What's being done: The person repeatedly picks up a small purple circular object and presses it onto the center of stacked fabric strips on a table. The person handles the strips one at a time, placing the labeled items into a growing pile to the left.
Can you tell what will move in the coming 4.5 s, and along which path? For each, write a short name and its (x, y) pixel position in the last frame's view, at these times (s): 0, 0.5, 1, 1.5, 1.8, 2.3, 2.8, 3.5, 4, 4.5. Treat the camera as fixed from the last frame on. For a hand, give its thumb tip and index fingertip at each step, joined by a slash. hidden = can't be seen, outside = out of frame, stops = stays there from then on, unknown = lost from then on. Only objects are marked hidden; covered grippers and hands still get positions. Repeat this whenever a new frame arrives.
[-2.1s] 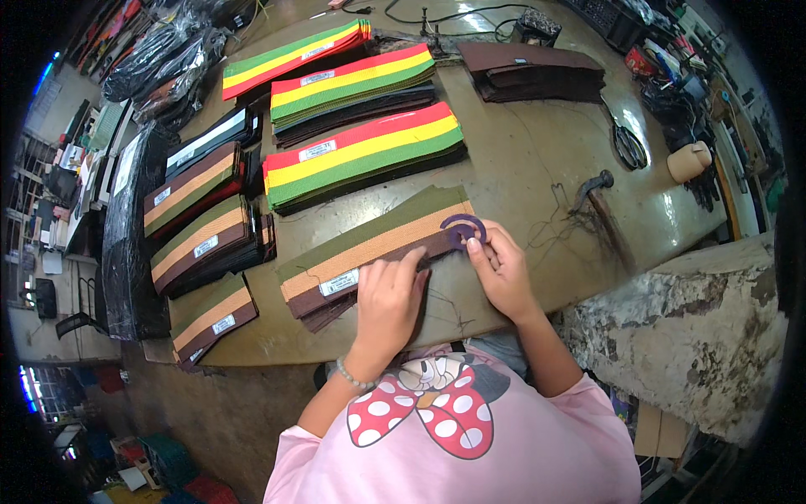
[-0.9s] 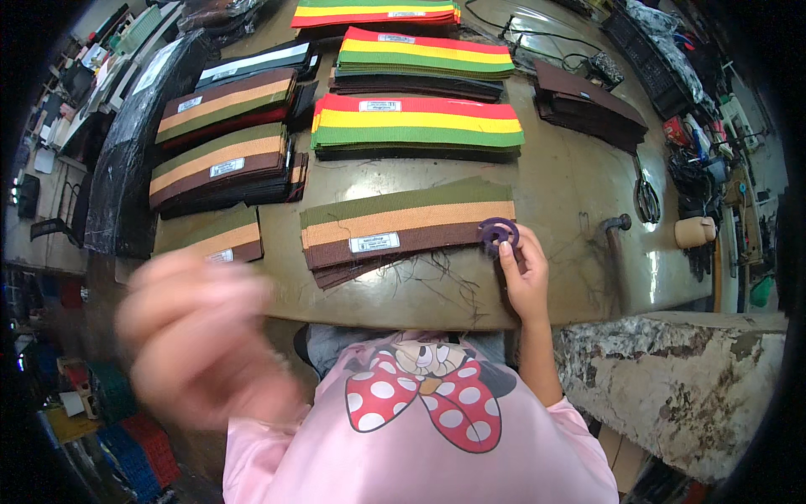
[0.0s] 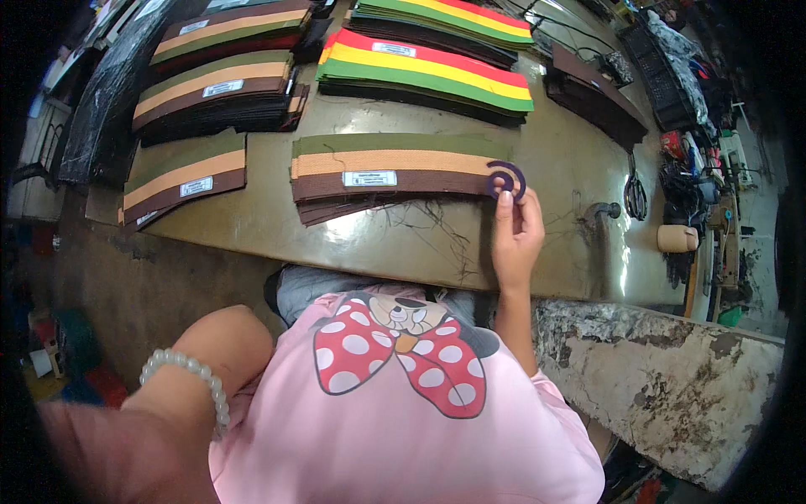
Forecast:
purple spiral incense coil: (505, 181) (380, 168) (366, 194) (379, 162) (370, 168) (361, 170) (608, 199) (606, 209) (474, 168) (454, 178)
green, tan and brown fabric strip: (403, 165) (403, 165) (403, 165) (403, 165) (403, 165) (403, 165) (413, 160) (434, 183) (393, 191) (401, 187)
right hand: (503, 191)/(497, 184) (386, 180)/(387, 177) (375, 209)/(378, 198) (380, 175)/(386, 174) (373, 179)/(379, 174) (367, 174)/(374, 171) (605, 202)/(603, 208) (604, 213)/(624, 200) (474, 171)/(487, 142) (454, 186)/(462, 154)

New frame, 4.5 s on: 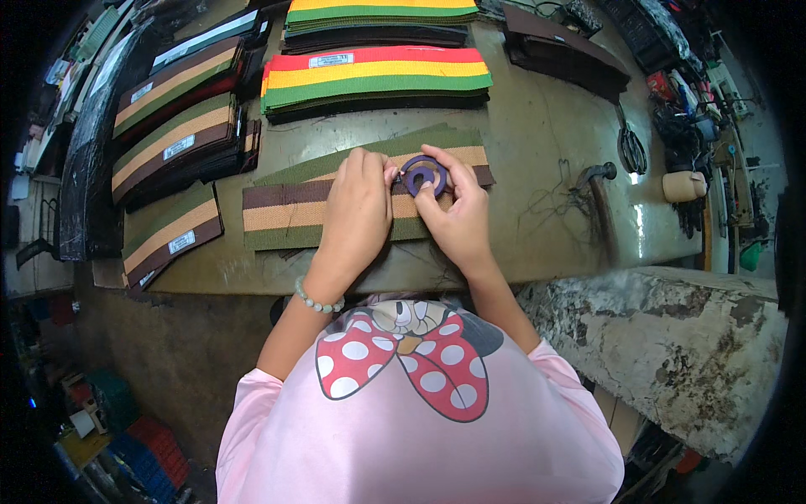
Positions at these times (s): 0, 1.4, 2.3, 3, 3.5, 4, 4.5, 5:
purple spiral incense coil: (423, 176) (313, 197) (310, 182) (592, 135) (571, 160) (358, 217) (390, 201) (372, 217)
green, tan and brown fabric strip: (368, 200) (369, 203) (359, 199) (195, 195) (194, 213) stops
left hand: (393, 172)/(382, 168) (278, 214)/(278, 215) (331, 253)/(317, 244) (138, 234)/(140, 216) (339, 223)/(335, 212) (335, 228)/(331, 221) (355, 221)/(344, 209) (355, 229)/(351, 221)
right hand: (425, 185)/(427, 150) (316, 212)/(307, 171) (309, 196)/(310, 154) (587, 133)/(603, 122) (562, 168)/(581, 145) (371, 230)/(356, 197) (396, 213)/(390, 179) (391, 225)/(374, 200)

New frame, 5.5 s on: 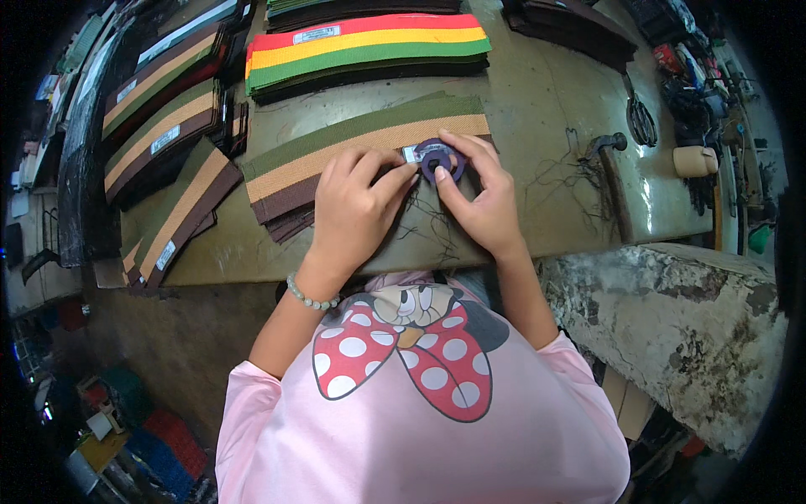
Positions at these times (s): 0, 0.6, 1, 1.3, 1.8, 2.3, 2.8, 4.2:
purple spiral incense coil: (438, 161) (433, 156) (423, 155) (584, 132) (589, 126) (406, 161) (398, 161) (485, 109)
green, tan and brown fabric strip: (365, 145) (365, 145) (365, 145) (369, 143) (367, 175) (366, 179) (363, 179) (353, 175)
left hand: (406, 184)/(407, 167) (372, 155)/(365, 154) (396, 186)/(386, 179) (354, 191)/(351, 172) (318, 143)/(319, 131) (369, 174)/(359, 169) (353, 136)/(347, 136) (379, 215)/(395, 190)
right hand: (442, 173)/(443, 135) (431, 174)/(436, 134) (423, 169)/(432, 127) (577, 134)/(591, 119) (586, 139)/(610, 111) (408, 173)/(407, 135) (405, 169)/(402, 130) (485, 115)/(494, 90)

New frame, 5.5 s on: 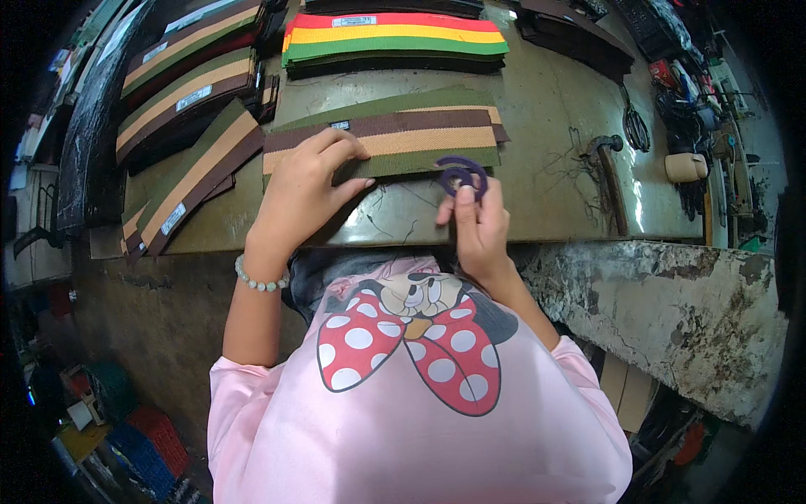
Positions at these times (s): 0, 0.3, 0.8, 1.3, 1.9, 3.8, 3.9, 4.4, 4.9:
purple spiral incense coil: (461, 179) (329, 238) (629, 140) (607, 135) (439, 159) (340, 153) (339, 155) (322, 162) (508, 138)
green, tan and brown fabric strip: (383, 144) (311, 74) (181, 169) stops
left hand: (359, 178)/(358, 158) (192, 138)/(215, 82) (308, 165)/(301, 149) (409, 165)/(413, 150) (407, 169)/(402, 161) (291, 177)/(289, 173) (303, 183)/(297, 175) (294, 180)/(293, 179) (377, 202)/(383, 161)
right hand: (457, 186)/(451, 184) (347, 245)/(329, 214) (628, 149)/(623, 141) (606, 135)/(612, 138) (448, 171)/(449, 156) (342, 163)/(354, 162) (343, 165)/(354, 163) (331, 178)/(336, 167) (499, 145)/(477, 131)

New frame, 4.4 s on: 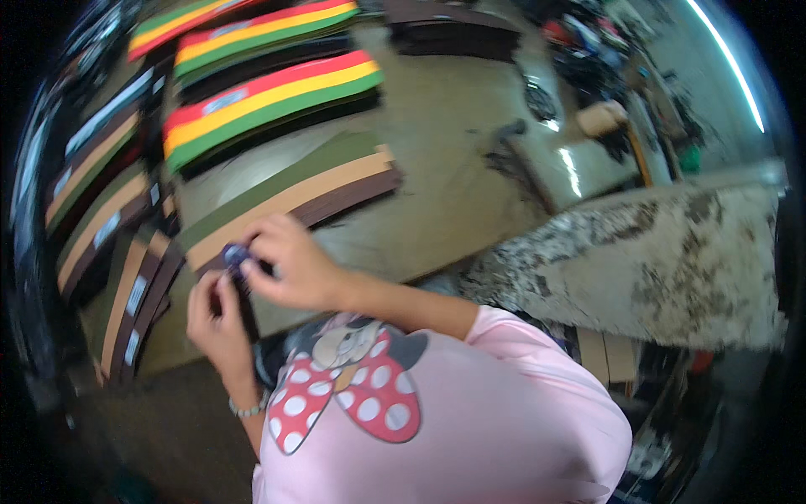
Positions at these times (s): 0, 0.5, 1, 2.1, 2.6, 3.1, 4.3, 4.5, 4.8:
purple spiral incense coil: (237, 257) (401, 173) (504, 146) (345, 156) (340, 158) (339, 161) (243, 243) (257, 203) (252, 199)
green, tan and brown fabric strip: (287, 200) (287, 200) (296, 192) (292, 232) (292, 229) (292, 227) (297, 223) stops
left hand: (220, 279)/(219, 277) (297, 280)/(288, 241) (245, 259)/(240, 231) (313, 175)/(303, 175) (310, 174)/(301, 177) (297, 159)/(290, 162) (227, 264)/(223, 263) (227, 248)/(224, 246) (235, 236)/(228, 234)
right hand: (249, 269)/(251, 257) (393, 186)/(370, 176) (505, 155)/(493, 157) (351, 154)/(353, 169) (346, 158)/(351, 170) (342, 159)/(350, 171) (252, 237)/(263, 234) (261, 204)/(272, 213) (256, 202)/(266, 208)

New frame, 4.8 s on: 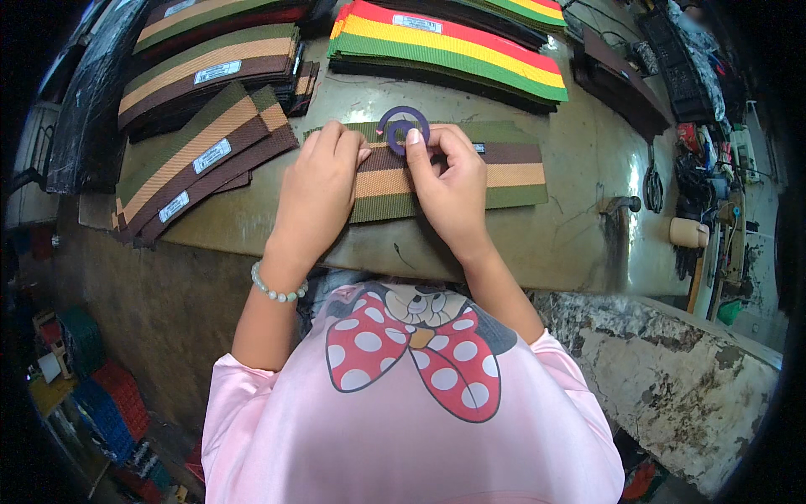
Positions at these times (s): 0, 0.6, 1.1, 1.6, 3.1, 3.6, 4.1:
purple spiral incense coil: (403, 130) (368, 146) (459, 110) (447, 273) (467, 197) (449, 197) (462, 164)
green, tan and brown fabric strip: (431, 178) (432, 176) (425, 174) (432, 170) (212, 130) stops
left hand: (361, 154)/(354, 148) (339, 149)/(332, 144) (437, 219)/(440, 210) (364, 202)/(400, 166) (419, 195)/(422, 185) (418, 196)/(420, 185) (420, 162)/(410, 154)
right hand: (409, 135)/(410, 146) (378, 152)/(389, 155) (474, 120)/(453, 123) (478, 267)/(465, 245) (463, 211)/(464, 196) (452, 213)/(459, 205) (459, 180)/(463, 173)

